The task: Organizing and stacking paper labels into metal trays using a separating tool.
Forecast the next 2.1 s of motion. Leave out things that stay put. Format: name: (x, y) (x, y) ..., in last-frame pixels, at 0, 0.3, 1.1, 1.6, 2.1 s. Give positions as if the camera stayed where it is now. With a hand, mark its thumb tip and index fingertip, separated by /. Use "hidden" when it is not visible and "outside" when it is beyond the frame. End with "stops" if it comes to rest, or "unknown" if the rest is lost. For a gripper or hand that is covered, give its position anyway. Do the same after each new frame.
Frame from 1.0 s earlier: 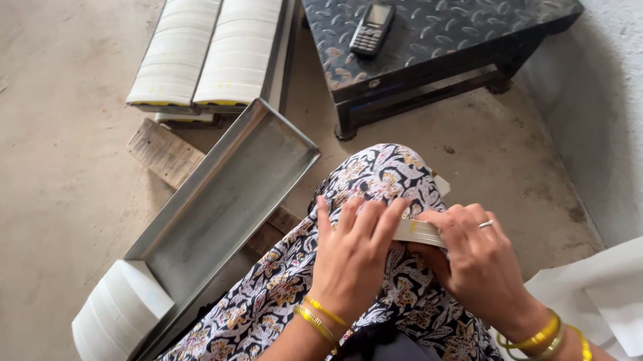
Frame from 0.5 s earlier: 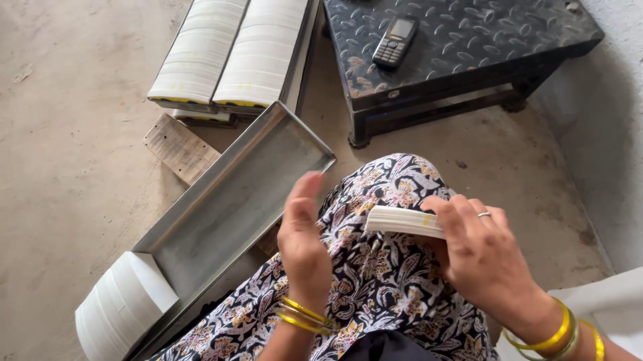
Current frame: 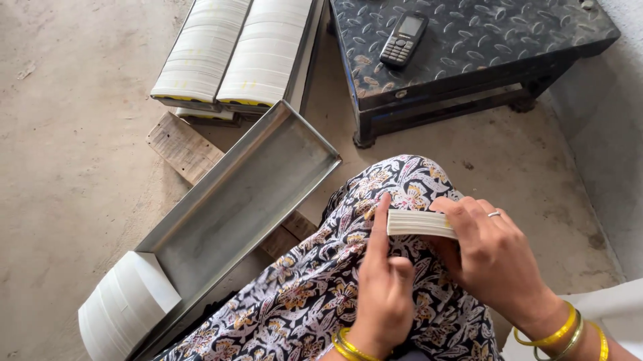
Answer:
small stack of white and yellow paper labels: (427, 224) (424, 223) (415, 220) (160, 261) (117, 280)
left hand: (382, 240)/(381, 202) (461, 206)/(442, 151) (374, 226)/(391, 199) (61, 324)/(42, 311) (121, 307)/(96, 292)
right hand: (431, 236)/(438, 203) (439, 235)/(441, 221) (445, 247)/(434, 203) (168, 270)/(178, 253) (126, 279)/(120, 257)

